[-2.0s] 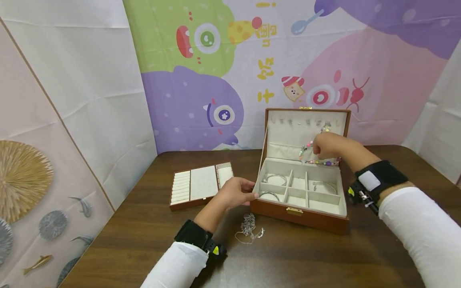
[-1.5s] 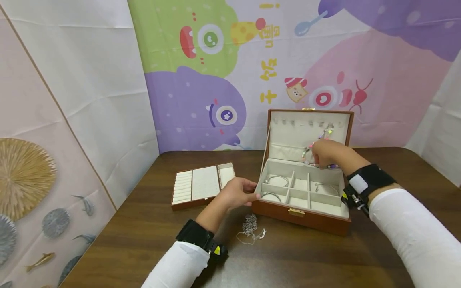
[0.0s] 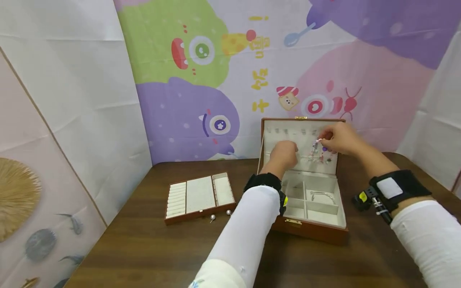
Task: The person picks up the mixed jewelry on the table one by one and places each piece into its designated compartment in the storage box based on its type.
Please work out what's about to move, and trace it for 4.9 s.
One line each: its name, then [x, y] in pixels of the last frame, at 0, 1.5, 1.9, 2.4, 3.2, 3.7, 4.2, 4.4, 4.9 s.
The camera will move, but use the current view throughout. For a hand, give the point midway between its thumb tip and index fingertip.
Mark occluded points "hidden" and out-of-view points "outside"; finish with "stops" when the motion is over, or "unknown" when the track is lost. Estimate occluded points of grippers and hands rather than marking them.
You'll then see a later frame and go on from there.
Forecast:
left hand: [290, 154] [289, 159] [288, 159] [292, 161] [261, 188] [242, 202] [242, 221] stops
right hand: [312, 142] [315, 164] [315, 158] [305, 165] [280, 191] [269, 208] [270, 210] [270, 211] [269, 214]

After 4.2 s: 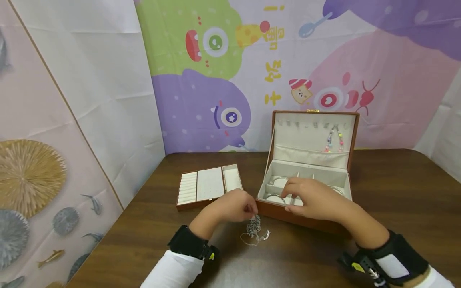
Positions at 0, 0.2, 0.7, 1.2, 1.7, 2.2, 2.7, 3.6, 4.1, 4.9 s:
silver link necklace with round pendant: [254, 226] [254, 226] [254, 226] [255, 216] [275, 194] [280, 194] [296, 199] [305, 193] [260, 215] [296, 220]
left hand: [251, 211] [251, 213] [250, 214] [252, 192] [266, 172] [272, 176] [287, 199] [273, 184] [254, 164] [274, 190]
right hand: [279, 201] [279, 201] [278, 204] [278, 202] [271, 186] [281, 176] [288, 170] [309, 161] [281, 198] [285, 184]

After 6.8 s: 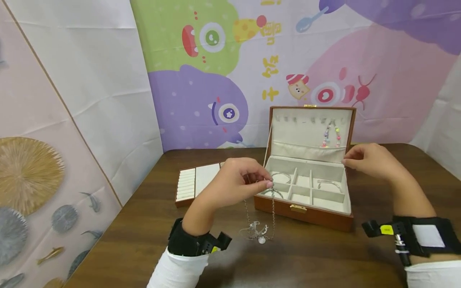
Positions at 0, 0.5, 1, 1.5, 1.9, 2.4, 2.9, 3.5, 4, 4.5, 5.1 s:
silver link necklace with round pendant: [271, 213] [274, 179] [284, 131] [283, 131] [280, 139] [278, 139] [279, 150] [278, 132] [278, 131] [282, 145] [284, 132]
left hand: [266, 182] [274, 140] [281, 89] [281, 98] [277, 113] [273, 116] [275, 143] [280, 157] [280, 157] [283, 133] [287, 106]
right hand: [335, 162] [336, 171] stops

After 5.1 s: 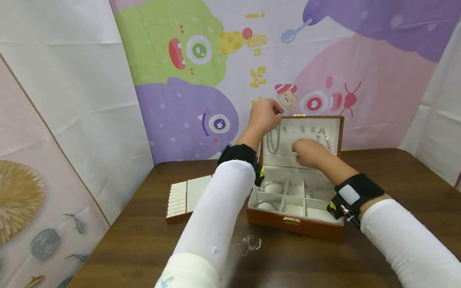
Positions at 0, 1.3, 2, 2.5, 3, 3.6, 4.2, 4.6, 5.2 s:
thin silver necklace: [249, 245] [249, 245] [249, 245] [249, 245] [249, 245] [245, 244] [245, 244] [249, 228] [277, 222]
left hand: [275, 115] [269, 143] [251, 171] [243, 204] [240, 207] [241, 206] [240, 207] [243, 215] [264, 237]
right hand: [291, 154] [294, 160] [287, 165] [266, 201] [254, 236] [255, 242] [254, 242] [245, 207] [270, 177]

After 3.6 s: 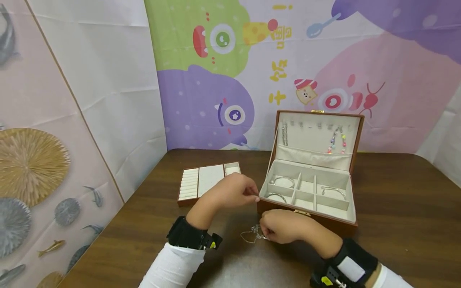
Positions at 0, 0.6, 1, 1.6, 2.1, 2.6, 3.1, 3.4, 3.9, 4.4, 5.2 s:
thin silver necklace: [254, 234] [254, 233] [261, 218] [291, 213] [299, 188] [305, 201] [312, 198] [312, 197] [297, 203] [255, 199] [272, 204]
left hand: [254, 196] [253, 197] [256, 204] [277, 226] [290, 211] [294, 233] [291, 224] [281, 210] [273, 198] [247, 162] [277, 170]
right hand: [266, 231] [265, 231] [261, 196] [290, 167] [298, 161] [306, 157] [320, 151] [323, 150] [312, 183] [273, 225] [269, 248]

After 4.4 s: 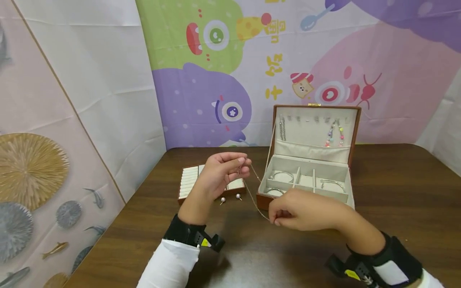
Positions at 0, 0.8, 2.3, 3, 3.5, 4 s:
thin silver necklace: [254, 195] [270, 200] [297, 126] [296, 140] stops
left hand: [244, 159] [274, 165] [294, 98] [295, 114] [295, 117] [284, 134]
right hand: [271, 220] [269, 243] [340, 173] [340, 173] [341, 174] [326, 156]

